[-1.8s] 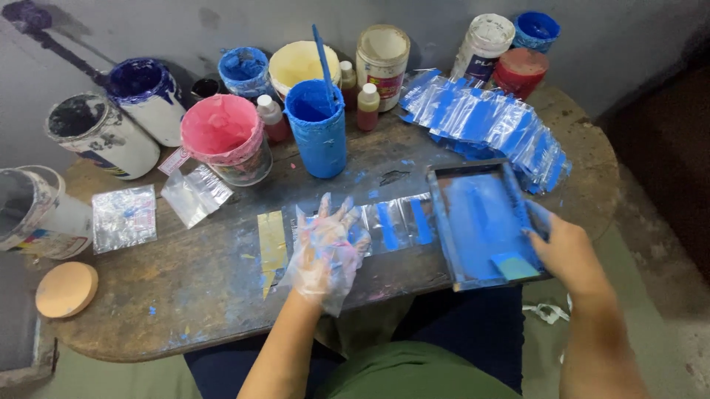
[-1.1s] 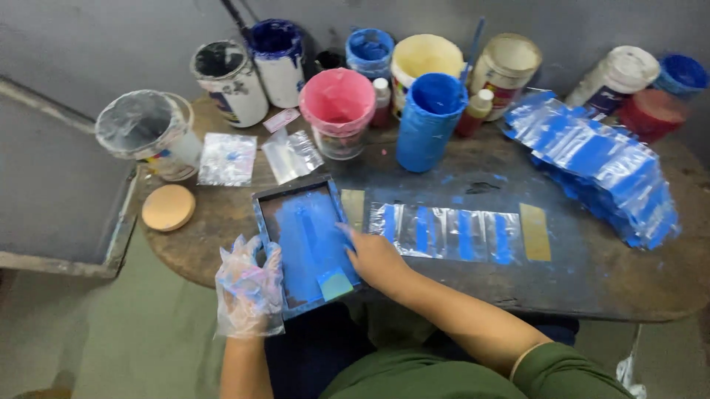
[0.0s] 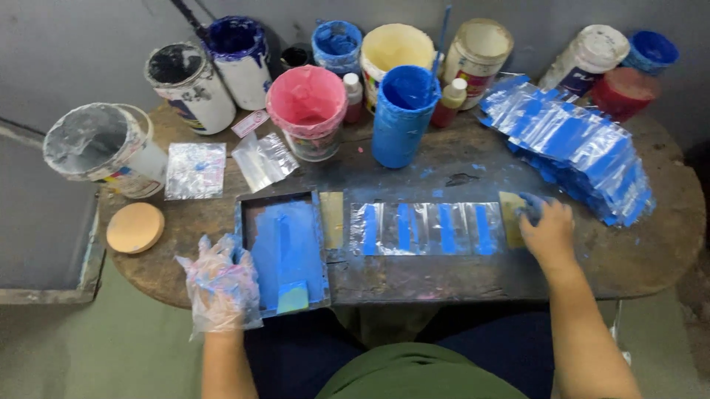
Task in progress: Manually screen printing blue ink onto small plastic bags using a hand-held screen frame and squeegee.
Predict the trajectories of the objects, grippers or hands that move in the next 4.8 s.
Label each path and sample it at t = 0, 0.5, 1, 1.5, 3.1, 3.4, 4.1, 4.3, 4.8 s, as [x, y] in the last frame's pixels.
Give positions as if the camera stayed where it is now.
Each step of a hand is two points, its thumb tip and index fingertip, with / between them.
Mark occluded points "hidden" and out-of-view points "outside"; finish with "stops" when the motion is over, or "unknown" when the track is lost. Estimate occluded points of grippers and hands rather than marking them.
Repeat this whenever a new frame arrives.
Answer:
strip of plastic bags with blue stripes: [425, 228] [425, 228] [426, 225] [441, 221] [576, 147] [578, 139] [550, 137] stops
left hand: [248, 253]/[242, 241] [264, 255]/[263, 244] [408, 283]/[418, 266] [436, 240]/[486, 253] [506, 97]/[502, 85] [511, 98]/[524, 79] [397, 188]/[403, 179] [306, 193]/[311, 182] [259, 177]/[247, 158]
right hand: [514, 211]/[525, 199] [494, 214]/[496, 201] [496, 203]/[495, 198] [501, 192]/[494, 189] [676, 159]/[677, 155] [668, 167]/[683, 159] [413, 175]/[416, 160] [370, 188]/[367, 176] [309, 239]/[304, 228]

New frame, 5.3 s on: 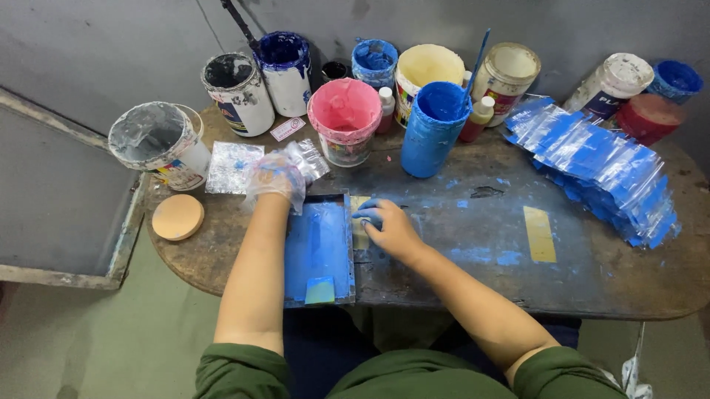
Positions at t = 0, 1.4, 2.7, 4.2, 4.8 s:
strip of clear plastic bags: hidden [304, 165] [367, 205] [467, 237] [460, 219]
left hand: [306, 174]/[291, 157] [251, 150]/[242, 149] [331, 209]/[346, 206] [419, 255]/[433, 251] [401, 238]/[400, 240]
right hand: [363, 223]/[357, 214] [319, 160]/[319, 151] [388, 207]/[378, 185] [516, 209]/[516, 174] [551, 207]/[557, 186]

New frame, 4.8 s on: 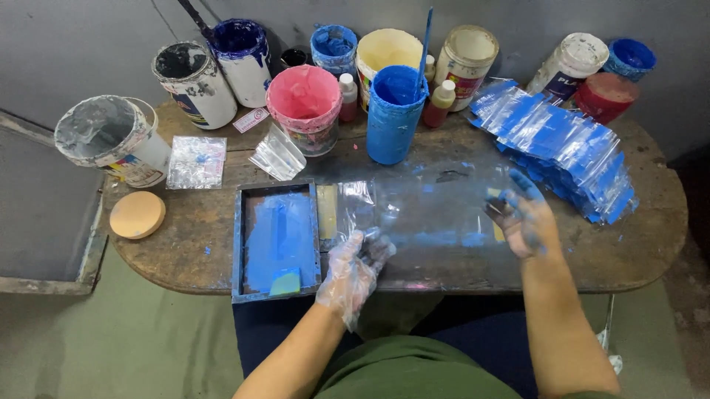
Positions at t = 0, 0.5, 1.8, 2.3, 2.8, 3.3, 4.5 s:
flat yellow rectangular plate: [496, 222] [496, 222] [496, 222] [504, 210] [501, 205] [503, 210] [502, 214]
left hand: [363, 232]/[363, 234] [352, 228]/[349, 225] [387, 262]/[373, 232] [383, 258]/[369, 231] [384, 256]/[370, 226] [383, 257]/[368, 227] [244, 250]/[218, 237]
right hand: [506, 195]/[511, 174] [491, 214]/[500, 190] [464, 223]/[469, 202] [474, 211]/[486, 200] [486, 210]/[504, 188] [496, 215]/[509, 192] [350, 265]/[342, 239]

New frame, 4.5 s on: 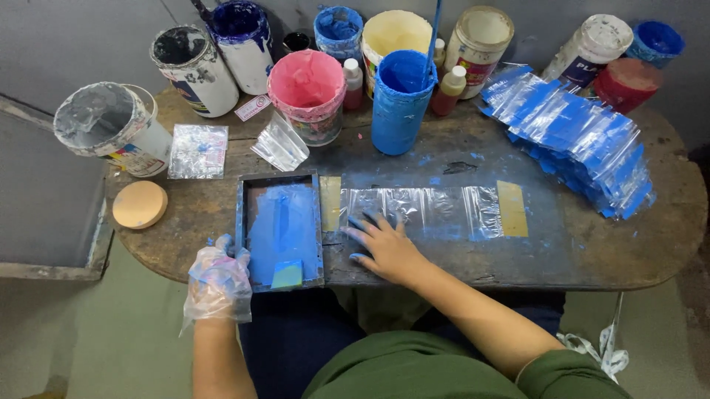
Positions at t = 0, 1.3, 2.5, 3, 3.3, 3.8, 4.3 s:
screen printing frame with blue ink: [280, 231] [362, 220] stops
small green squeegee: [286, 275] [286, 275] [374, 254] [378, 220] [367, 251] [359, 211] [344, 246]
left hand: [248, 241]/[221, 228] [320, 225]/[295, 206] [319, 224]/[295, 201] [320, 223]/[298, 198] [321, 225]/[299, 198] stops
right hand: [354, 257]/[346, 231] [409, 224]/[407, 219] [383, 262]/[378, 250] [385, 229]/[390, 220] [376, 255]/[377, 243] [367, 216]/[372, 204] [350, 249]/[356, 239]

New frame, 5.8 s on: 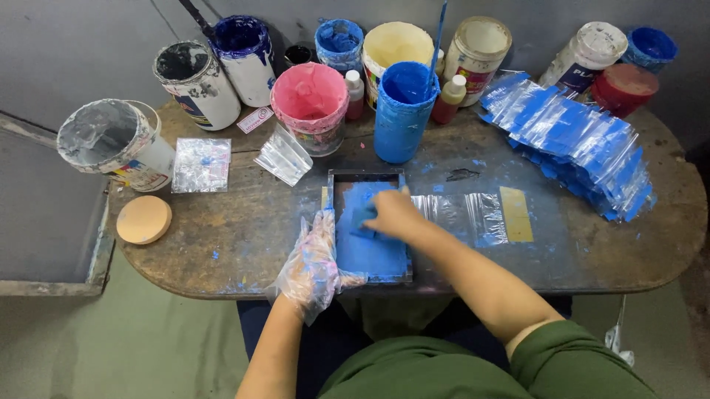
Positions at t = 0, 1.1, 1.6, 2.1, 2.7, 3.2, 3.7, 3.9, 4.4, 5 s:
small green squeegee: [364, 221] [371, 217] [368, 258] [370, 201] [365, 257] [373, 197] [359, 254] [364, 216] [349, 253] [372, 212]
left hand: [331, 239]/[316, 203] [331, 245]/[319, 206] [331, 245]/[321, 204] [331, 248]/[324, 207] [334, 249]/[331, 207] [334, 253]/[332, 209] [335, 253]/[336, 208] stops
right hand: [364, 228]/[372, 217] [376, 221]/[380, 210] [374, 262]/[376, 249] [373, 206]/[377, 197] [367, 258]/[372, 245] [375, 201]/[381, 194] [361, 254]/[366, 245] [365, 221]/[372, 213] [352, 255]/[359, 247] [369, 218]/[377, 213]

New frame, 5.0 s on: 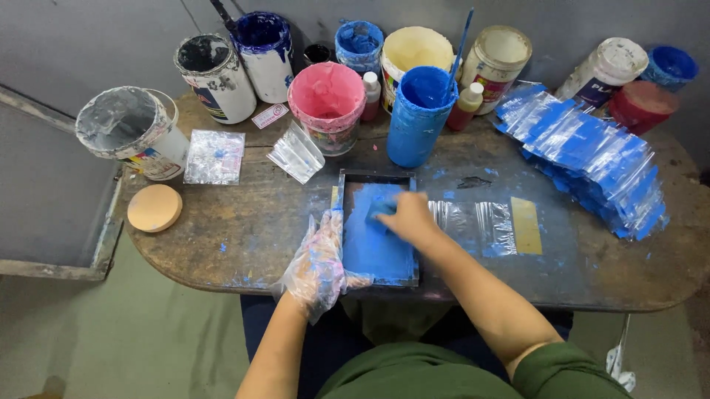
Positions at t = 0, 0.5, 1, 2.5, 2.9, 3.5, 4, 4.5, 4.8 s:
small green squeegee: [380, 213] [373, 219] [394, 217] [383, 250] [378, 214] [379, 206] [394, 231] [388, 215] [402, 222]
left hand: [342, 257]/[352, 209] [343, 258]/[357, 210] [332, 252]/[347, 203] [347, 271]/[347, 195] [353, 247]/[359, 203] [344, 245]/[354, 199] [312, 257]/[322, 210] [329, 265]/[338, 204] [336, 269]/[343, 199]
right hand: [377, 219]/[385, 215] [374, 225]/[381, 217] [395, 220]/[399, 213] [386, 253]/[386, 243] [380, 217]/[382, 213] [379, 210]/[384, 205] [402, 234]/[396, 226] [399, 215]/[394, 212] [410, 213]/[405, 215]

